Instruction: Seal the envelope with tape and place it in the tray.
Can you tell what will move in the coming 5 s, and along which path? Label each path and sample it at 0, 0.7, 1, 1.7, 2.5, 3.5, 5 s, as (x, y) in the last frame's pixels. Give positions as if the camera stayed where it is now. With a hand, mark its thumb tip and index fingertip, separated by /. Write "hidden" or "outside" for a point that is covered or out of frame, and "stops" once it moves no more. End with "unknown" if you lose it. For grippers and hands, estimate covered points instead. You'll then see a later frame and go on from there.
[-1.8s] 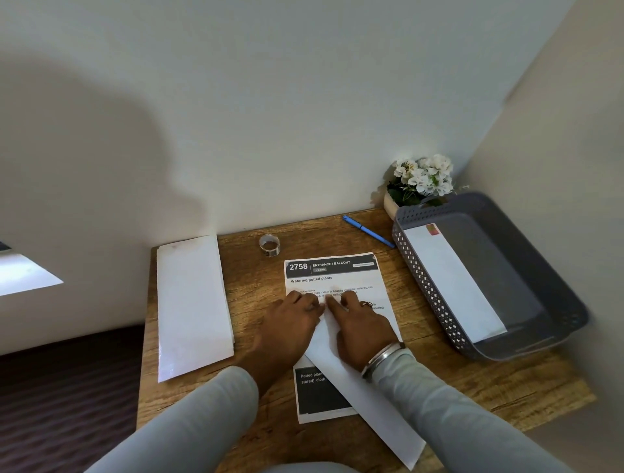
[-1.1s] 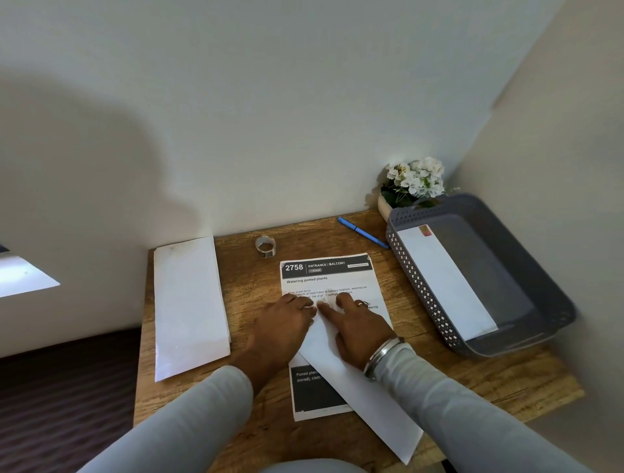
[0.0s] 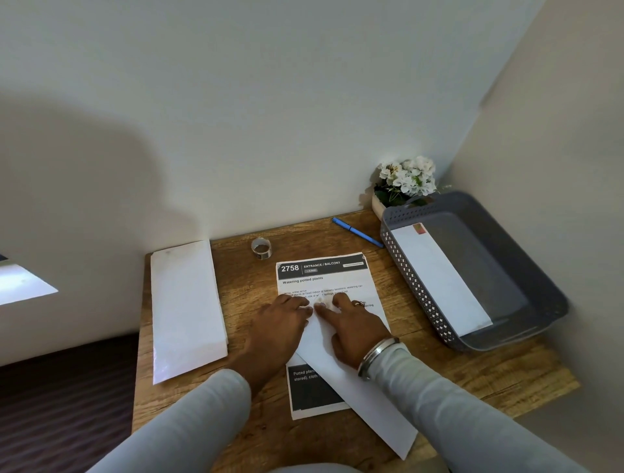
white envelope with small stamp: (353, 381) (352, 382) (353, 382) (353, 382) (352, 381) (354, 378) (445, 277)
left hand: (303, 324)/(308, 309) (304, 322)/(310, 305) (302, 325)/(307, 310) (301, 322)/(309, 303) (301, 323)/(309, 306) (311, 327)/(305, 320) (408, 244)/(406, 244)
right hand: (335, 333)/(320, 301) (337, 339)/(325, 303) (333, 336)/(319, 302) (336, 340)/(324, 301) (332, 340)/(322, 297) (335, 340)/(335, 303) (462, 262)/(464, 255)

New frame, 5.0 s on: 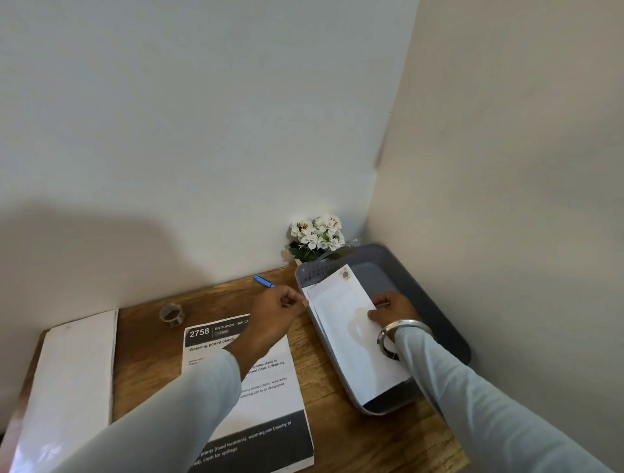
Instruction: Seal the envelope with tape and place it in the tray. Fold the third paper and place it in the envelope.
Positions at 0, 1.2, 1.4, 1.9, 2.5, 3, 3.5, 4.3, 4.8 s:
printed paper sheet: (252, 395) (245, 407) (242, 426) (247, 426) (246, 425) (251, 423) (248, 424) (249, 419) (241, 416)
left hand: (306, 302)/(305, 303) (227, 390)/(214, 350) (218, 415)/(205, 369) (206, 430)/(193, 360) (205, 428)/(193, 359) (196, 427)/(183, 352) (189, 429)/(174, 353) (181, 374)/(175, 329) (187, 405)/(195, 373)
right hand: (371, 314)/(373, 307) (241, 372)/(239, 345) (229, 415)/(218, 375) (229, 386)/(241, 338) (229, 388)/(245, 337) (235, 387)/(254, 335) (216, 386)/(226, 342) (249, 341)/(239, 339) (220, 386)/(237, 357)

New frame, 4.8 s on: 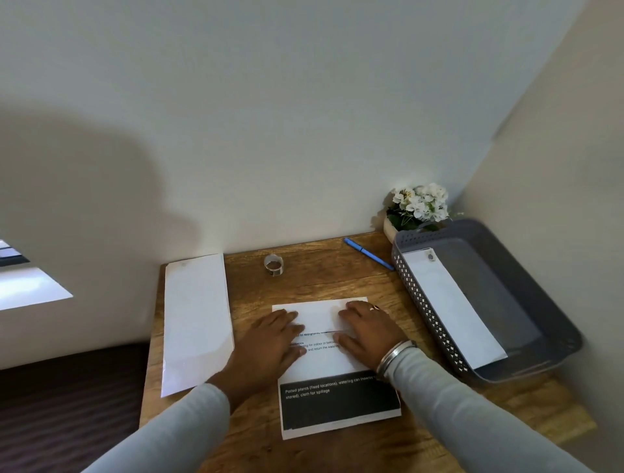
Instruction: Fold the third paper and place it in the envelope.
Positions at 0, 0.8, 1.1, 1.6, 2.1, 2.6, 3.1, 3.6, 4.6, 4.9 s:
printed paper sheet: (330, 364) (332, 364) (331, 363) (328, 363) (333, 362) (336, 366) (328, 347) (321, 345) (324, 345) (317, 344)
left hand: (305, 347)/(304, 320) (334, 338)/(324, 304) (302, 332)/(295, 300) (287, 333)/(281, 301) (290, 328)/(283, 305) (293, 337)/(289, 307) (296, 325)/(296, 314) (296, 348)/(303, 315) (294, 332)/(289, 307) (286, 334)/(277, 307)
right hand: (335, 334)/(341, 311) (358, 321)/(359, 292) (358, 322)/(359, 294) (307, 335)/(304, 300) (354, 319)/(359, 298) (352, 333)/(348, 300) (350, 309)/(344, 302) (330, 333)/(320, 305) (354, 319)/(351, 291) (322, 337)/(316, 304)

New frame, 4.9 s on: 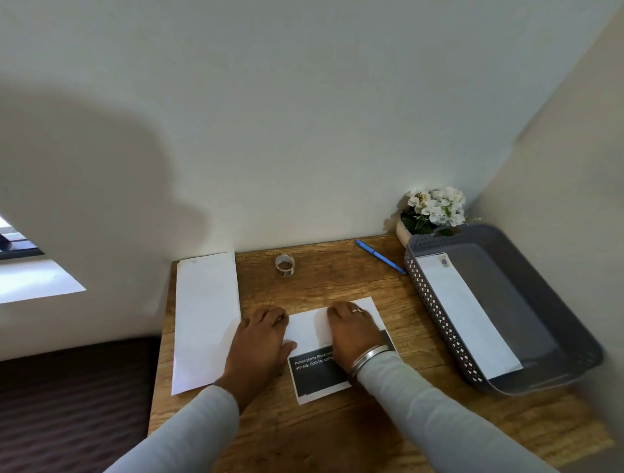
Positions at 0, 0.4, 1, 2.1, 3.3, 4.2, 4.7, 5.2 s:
printed paper sheet: (328, 347) (328, 347) (339, 350) (329, 330) (335, 328) (323, 331) (323, 333) (322, 342)
left hand: (297, 336)/(287, 308) (296, 337)/(287, 311) (306, 340)/(297, 311) (307, 347)/(305, 333) (310, 337)/(306, 310) (298, 343)/(285, 313) (303, 348)/(289, 320) (305, 355)/(308, 324)
right hand: (332, 340)/(327, 306) (352, 325)/(351, 297) (360, 340)/(353, 299) (351, 342)/(355, 327) (373, 326)/(364, 300) (362, 325)/(359, 299) (347, 333)/(360, 299) (337, 348)/(336, 317)

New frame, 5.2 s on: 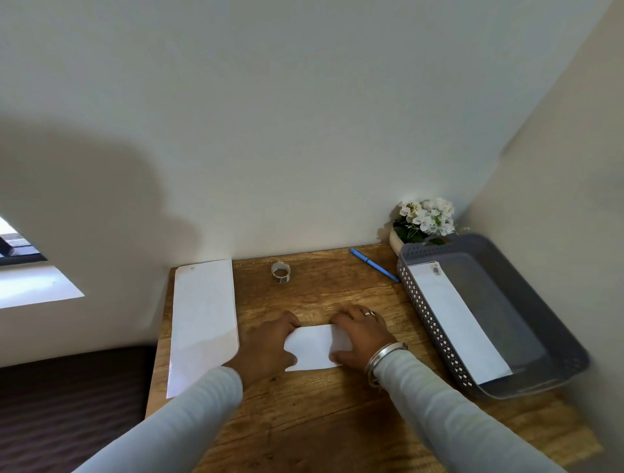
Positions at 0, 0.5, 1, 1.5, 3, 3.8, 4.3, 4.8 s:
printed paper sheet: (316, 347) (316, 347) (313, 333) (337, 308) (314, 334) (319, 343) (318, 352) (318, 351)
left hand: (299, 360)/(302, 329) (310, 322)/(303, 335) (277, 300)/(282, 308) (293, 334)/(295, 336) (266, 301)/(274, 307) (263, 325)/(260, 320) (222, 385)/(231, 342) (226, 357)/(229, 355)
right hand: (330, 353)/(330, 323) (317, 325)/(317, 333) (346, 321)/(356, 333) (365, 288)/(364, 280) (352, 317)/(360, 329) (329, 324)/(310, 327) (326, 333)/(306, 333) (328, 333)/(310, 330)

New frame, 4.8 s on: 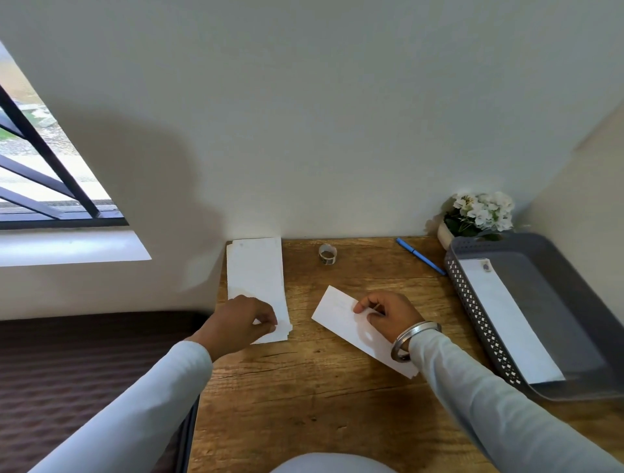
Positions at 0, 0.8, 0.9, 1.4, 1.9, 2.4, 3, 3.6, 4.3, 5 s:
printed paper sheet: (363, 330) (393, 337) (390, 338) (386, 337) (386, 329) (378, 339) (369, 340) (358, 332) (355, 317) hidden
white envelope with yellow flap strip: (257, 289) (275, 294) (274, 292) (274, 292) (274, 291) (276, 291) (298, 296) (305, 289) (310, 286) (313, 284)
left hand: (277, 325)/(279, 323) (322, 334)/(328, 297) (319, 334)/(328, 294) (320, 312)/(320, 305) (331, 304)/(332, 293) (333, 314)/(336, 289) (342, 317)/(350, 300) (349, 321)/(352, 305) (367, 306)/(364, 304) (361, 307)/(352, 269)
right hand: (374, 314)/(356, 309) (404, 324)/(384, 320) (402, 325)/(382, 321) (386, 321)/(377, 316) (387, 308)/(376, 300) (378, 314)/(364, 307) (363, 314)/(352, 305) (365, 317)/(366, 302) (365, 313)/(371, 294) (359, 310)/(356, 303)

